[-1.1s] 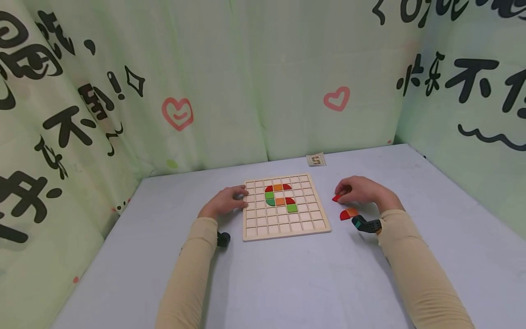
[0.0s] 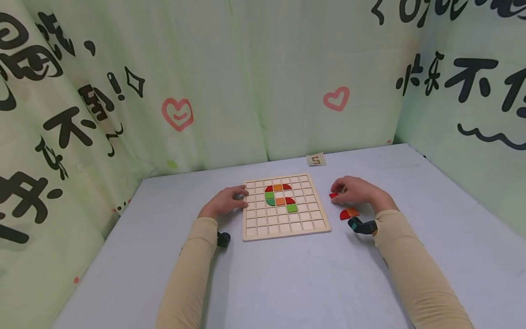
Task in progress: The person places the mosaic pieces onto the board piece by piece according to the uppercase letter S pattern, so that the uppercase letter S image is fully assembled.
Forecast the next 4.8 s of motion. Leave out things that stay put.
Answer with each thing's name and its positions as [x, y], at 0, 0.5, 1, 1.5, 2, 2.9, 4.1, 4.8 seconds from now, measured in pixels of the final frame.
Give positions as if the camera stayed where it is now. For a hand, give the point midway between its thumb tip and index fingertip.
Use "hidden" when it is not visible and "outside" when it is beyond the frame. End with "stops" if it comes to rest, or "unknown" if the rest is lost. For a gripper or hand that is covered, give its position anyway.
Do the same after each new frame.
red quarter-circle mosaic piece: [334, 196] [333, 194] [333, 195] [331, 194] [331, 194] [332, 199] [306, 204] [294, 214]
right hand: [336, 196] [336, 195] [336, 196] [335, 194] [335, 194] [335, 201] [310, 206] [299, 216]

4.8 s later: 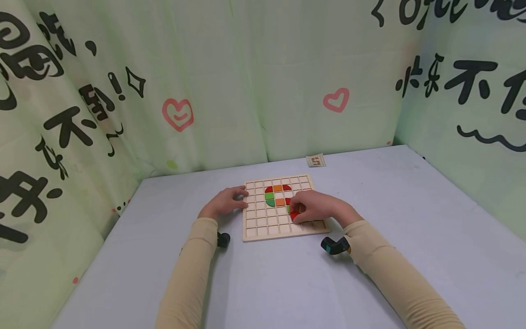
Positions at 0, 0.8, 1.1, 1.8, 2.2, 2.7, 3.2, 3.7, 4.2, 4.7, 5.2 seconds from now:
orange square mosaic piece: hidden hidden hidden hidden hidden hidden [339, 201] [334, 192] stops
right hand: [299, 217] [299, 216] [298, 216] [298, 216] [302, 211] [345, 208] [340, 203] [336, 192] stops

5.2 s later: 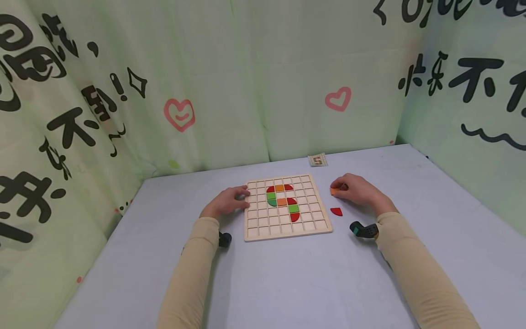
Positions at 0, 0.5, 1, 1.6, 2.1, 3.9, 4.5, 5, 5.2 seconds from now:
orange square mosaic piece: [334, 191] [328, 189] [308, 191] [288, 208] [283, 216] stops
right hand: [338, 190] [332, 188] [313, 191] [294, 207] [288, 215] [289, 217] [297, 211] [312, 203] [322, 202]

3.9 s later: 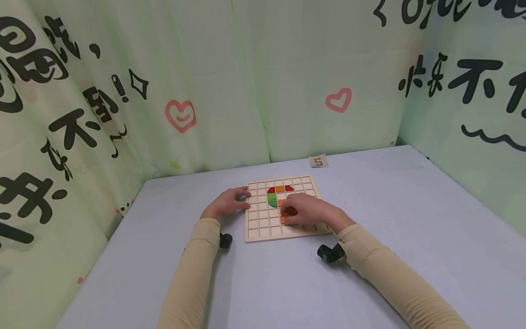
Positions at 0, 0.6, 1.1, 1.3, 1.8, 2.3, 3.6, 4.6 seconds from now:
right hand: [290, 218] [298, 212] [313, 204] [323, 203] [339, 205] [343, 211] stops

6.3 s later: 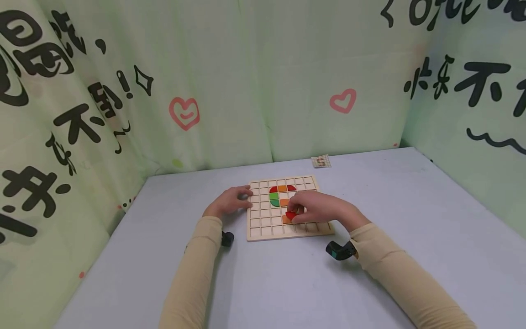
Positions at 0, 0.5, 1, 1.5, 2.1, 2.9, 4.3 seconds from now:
red quarter-circle mosaic piece: [291, 216] [283, 218] [278, 219] stops
right hand: [297, 218] [290, 219] [284, 220] stops

